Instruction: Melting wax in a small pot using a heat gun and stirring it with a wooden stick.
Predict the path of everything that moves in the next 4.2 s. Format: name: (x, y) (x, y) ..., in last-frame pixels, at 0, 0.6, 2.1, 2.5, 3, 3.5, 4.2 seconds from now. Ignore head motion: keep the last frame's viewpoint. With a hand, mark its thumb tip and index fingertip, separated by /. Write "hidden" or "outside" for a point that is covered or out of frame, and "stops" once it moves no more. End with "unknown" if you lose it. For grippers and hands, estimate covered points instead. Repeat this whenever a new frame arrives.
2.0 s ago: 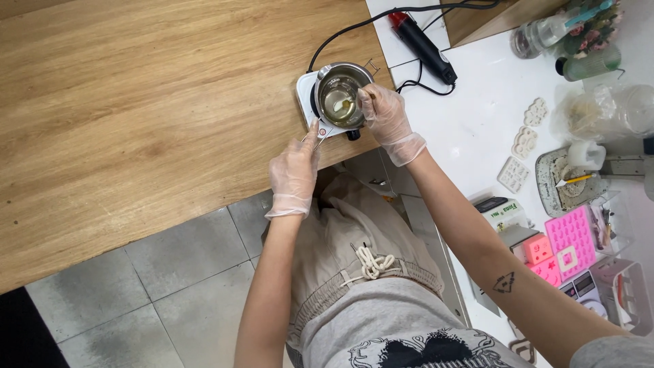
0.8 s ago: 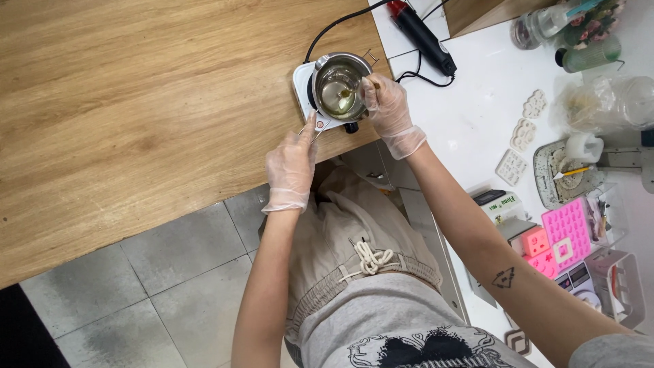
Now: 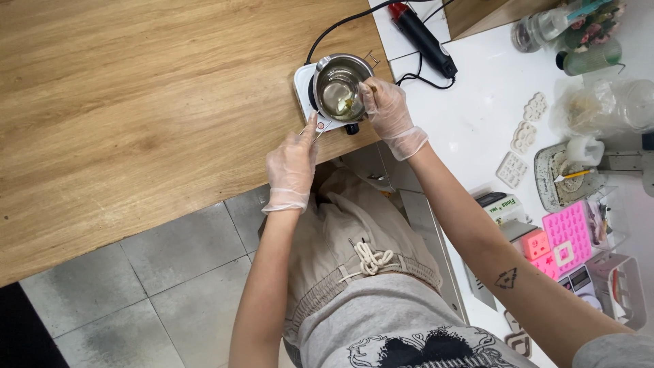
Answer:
small gold stirring spoon: (359, 95) (357, 88) (356, 89) (363, 82) (359, 88) stops
right hand: (359, 82)/(362, 99) (357, 74)/(358, 91) (357, 77)/(358, 94) (367, 71)/(367, 86) (357, 75)/(361, 89) stops

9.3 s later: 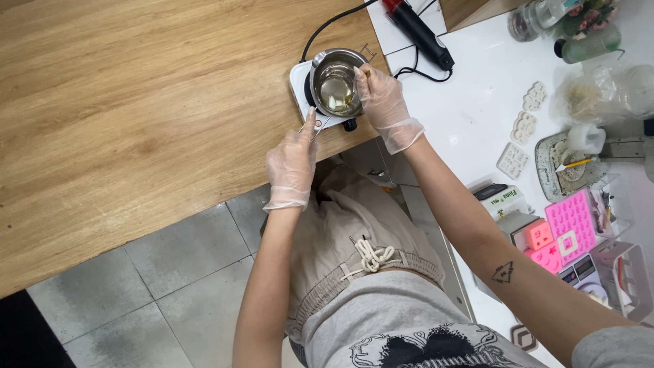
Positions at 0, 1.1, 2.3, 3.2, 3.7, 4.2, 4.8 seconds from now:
right hand: (356, 71)/(358, 80) (354, 73)/(356, 85) (349, 78)/(352, 86) (346, 80)/(349, 88) stops

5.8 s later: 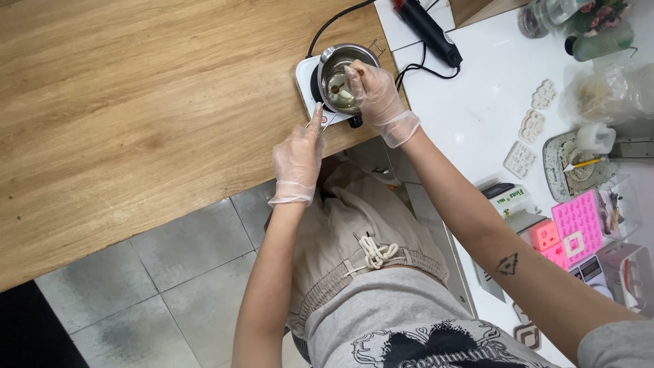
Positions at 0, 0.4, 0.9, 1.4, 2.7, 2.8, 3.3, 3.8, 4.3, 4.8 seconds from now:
small gold stirring spoon: (347, 82) (347, 82) (347, 85) (348, 86) (352, 87) (355, 83) (354, 86) (359, 83) (358, 81) (360, 78)
right hand: (344, 71)/(347, 81) (345, 70)/(347, 76) (347, 69)/(350, 77) (345, 72)/(349, 81) (348, 78)/(355, 86) (352, 75)/(359, 88) (351, 76)/(358, 87) (358, 73)/(363, 88) (360, 67)/(362, 82) (367, 63)/(364, 60)

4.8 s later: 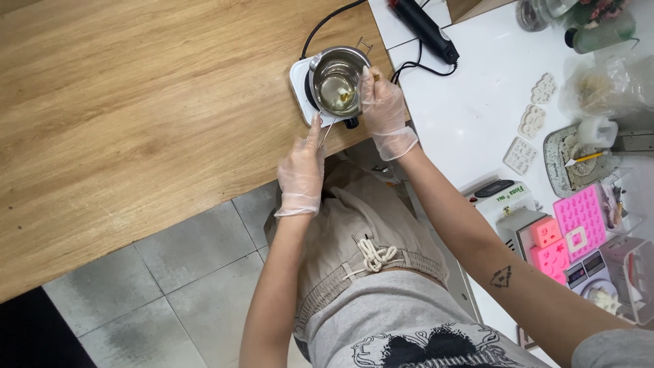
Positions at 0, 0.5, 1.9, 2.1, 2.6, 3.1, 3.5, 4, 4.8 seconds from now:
right hand: (365, 73)/(362, 70) (363, 71)/(361, 84) (355, 74)/(357, 92) (350, 77)/(353, 95) (353, 71)/(354, 88) (352, 71)/(355, 88) (350, 73)/(352, 91) (350, 72)/(352, 81) (362, 70)/(363, 78)

